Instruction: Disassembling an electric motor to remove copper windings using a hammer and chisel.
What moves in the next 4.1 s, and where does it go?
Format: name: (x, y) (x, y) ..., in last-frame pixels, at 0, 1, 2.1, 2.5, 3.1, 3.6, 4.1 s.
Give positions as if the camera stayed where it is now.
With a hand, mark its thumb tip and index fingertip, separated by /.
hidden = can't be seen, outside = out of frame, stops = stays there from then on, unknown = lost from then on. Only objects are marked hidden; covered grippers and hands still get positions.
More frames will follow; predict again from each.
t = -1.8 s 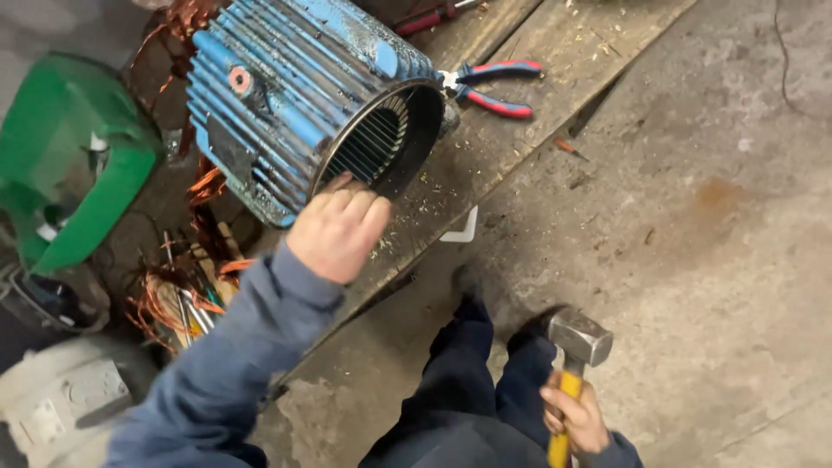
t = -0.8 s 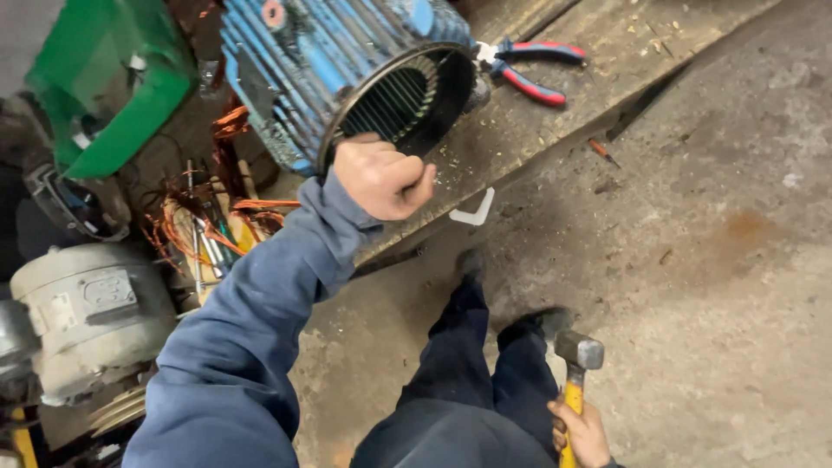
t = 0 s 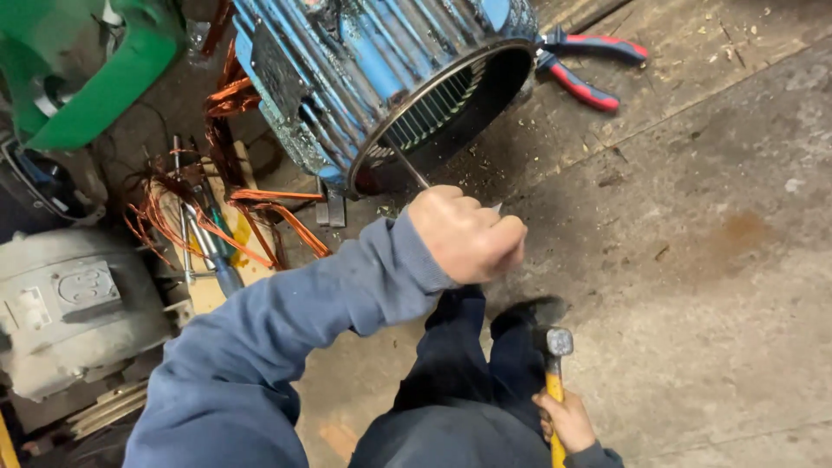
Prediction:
yellow-handled club hammer: (555, 380) (570, 386) (558, 397) (534, 340) (556, 349) (532, 253) (571, 299)
long thin steel chisel: (413, 172) (427, 207) (428, 213) (430, 220) (425, 213) (431, 228) (430, 224)
left hand: (510, 248)/(487, 247) (501, 273)/(450, 258) (496, 259)/(454, 255) (496, 245)/(445, 243) (488, 240)/(434, 238) (473, 222)/(428, 217) (467, 203)/(429, 200)
right hand: (536, 401)/(540, 405) (551, 404)/(555, 410) (505, 348)/(512, 348) (502, 318)/(508, 320) (501, 307)/(519, 303) (519, 242)/(542, 248) (543, 255)/(571, 251)

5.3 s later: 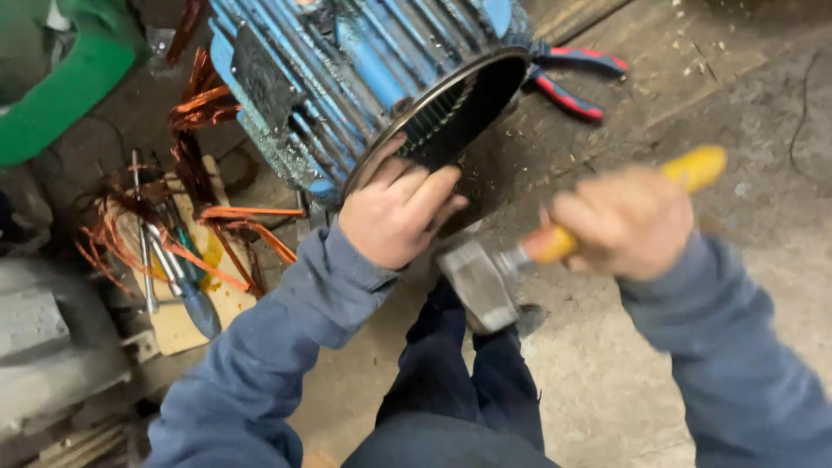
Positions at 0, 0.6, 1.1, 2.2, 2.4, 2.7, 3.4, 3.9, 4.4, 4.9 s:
yellow-handled club hammer: (559, 241) (568, 393) (611, 404) (618, 372) (584, 290) (622, 368) (641, 360) (568, 277) (625, 338) (634, 331)
long thin steel chisel: hidden (418, 277) (440, 260) (439, 240) (434, 230) (435, 243) (415, 238) (437, 233) (451, 238) (445, 237)
left hand: (452, 195)/(453, 170) (518, 415)/(495, 390) (537, 339)/(478, 323) (509, 267)/(447, 258) (504, 263)/(446, 252) (506, 254)/(443, 246) (489, 235)/(429, 223) (481, 224)/(425, 222) (480, 221)/(429, 215) (473, 204)/(441, 194)
right hand: (542, 214)/(583, 218) (551, 394)/(562, 390) (602, 400)/(618, 400) (580, 324)/(621, 332) (570, 297)/(596, 292) (593, 309)/(623, 320) (600, 313)/(624, 314) (584, 276)/(586, 263) (604, 305)/(626, 293) (585, 298)/(613, 290)

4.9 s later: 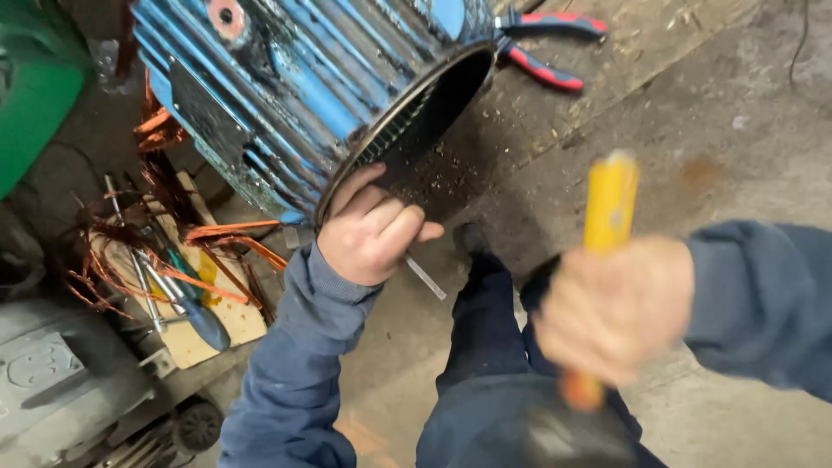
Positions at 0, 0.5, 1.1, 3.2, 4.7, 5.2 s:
yellow-handled club hammer: (591, 338) (524, 229) (555, 296) (674, 217) outside outside
long thin steel chisel: (413, 266) (407, 256) (419, 259) outside stops
blue finned motor housing: (312, 88) (312, 88) (312, 88) (312, 88) (256, 58) (302, 61)
left hand: (440, 223)/(407, 217) (429, 216)/(402, 212) (431, 215)/(408, 209) (457, 356)/(440, 328) outside (197, 226)/(235, 225)
right hand: (548, 307)/(572, 301) (502, 221)/(541, 216) (524, 264)/(537, 253) (671, 251)/(681, 248) outside outside

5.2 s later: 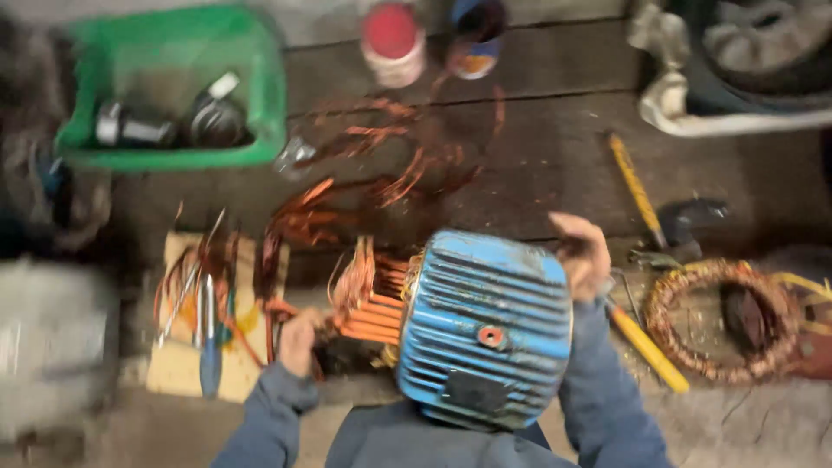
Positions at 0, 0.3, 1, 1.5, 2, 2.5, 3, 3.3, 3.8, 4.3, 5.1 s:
blue finned motor housing: (484, 328) (483, 303) (458, 365) stops
copper wire coil: hidden hidden (430, 440) (435, 440) outside (431, 439) outside outside (172, 419) outside outside
copper wire coil: hidden hidden hidden hidden hidden hidden hidden hidden hidden (421, 432) (444, 403)
left hand: (307, 326)/(321, 330) (405, 458)/(405, 440) outside/(417, 450) (436, 462)/(422, 449) outside/(426, 465) outside/(416, 456) outside outside outside/(227, 437) outside/(401, 434) (418, 415)/(437, 402)
right hand: (581, 278)/(566, 228) (476, 188)/(454, 198) outside outside outside (426, 445)/(431, 439) outside outside outside (398, 431)/(425, 408) (420, 426)/(432, 407)

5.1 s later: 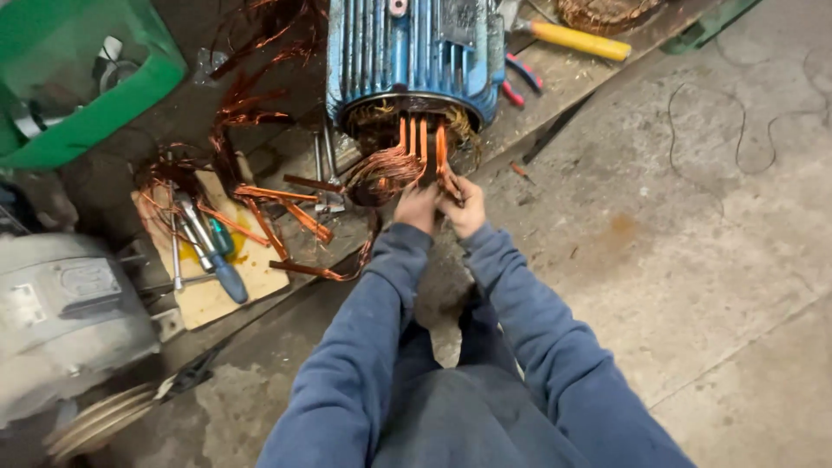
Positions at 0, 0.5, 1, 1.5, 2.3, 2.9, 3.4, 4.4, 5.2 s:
copper wire coil: (341, 241) (341, 241) (341, 241) (341, 241) (343, 253) (226, 315) (171, 199) (198, 260) (198, 260)
copper wire coil: (445, 172) (454, 177) (460, 184) (418, 199) (461, 194) (469, 238) (486, 383) (174, 237) (174, 237)
copper wire coil: hidden hidden hidden hidden hidden hidden (410, 193) (410, 193) (402, 220)
left hand: (434, 205)/(441, 180) (424, 217)/(434, 193) (427, 220)/(435, 202) (384, 266)/(384, 234) (358, 296)/(351, 279) (215, 366)/(177, 365) (194, 239)/(174, 242) (306, 398)/(308, 378) (334, 349)/(338, 329)
right hand: (435, 199)/(436, 178) (448, 211)/(464, 191) (423, 233)/(455, 213) (388, 246)/(406, 216) (430, 224)/(424, 224) (457, 263)/(454, 255) (455, 438)/(484, 440) (439, 229)/(461, 213) (416, 205)/(417, 216)

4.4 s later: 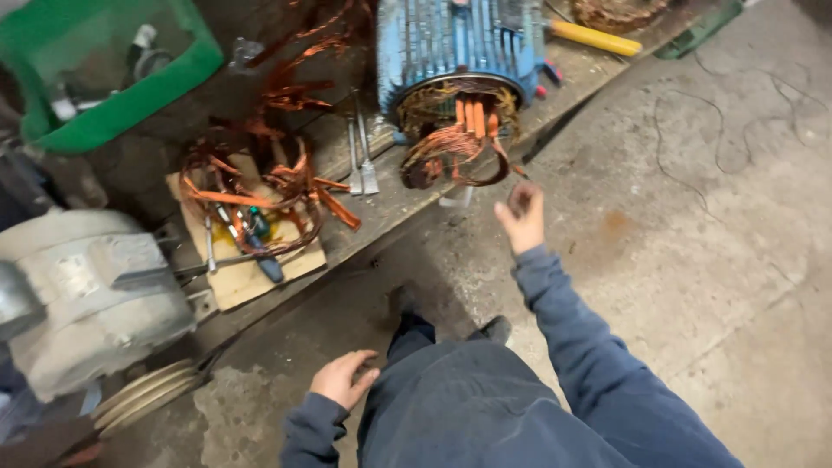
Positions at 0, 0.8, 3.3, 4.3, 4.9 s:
copper wire coil: (487, 162) (479, 187) (501, 169) hidden (459, 248)
left hand: (376, 370)/(373, 353) (428, 305)/(427, 288) (522, 73)/(520, 52) unknown
right hand: (496, 205)/(516, 189) (481, 179)/(481, 190) (514, 173)/(495, 195) outside/(503, 450) (452, 273)/(461, 277)

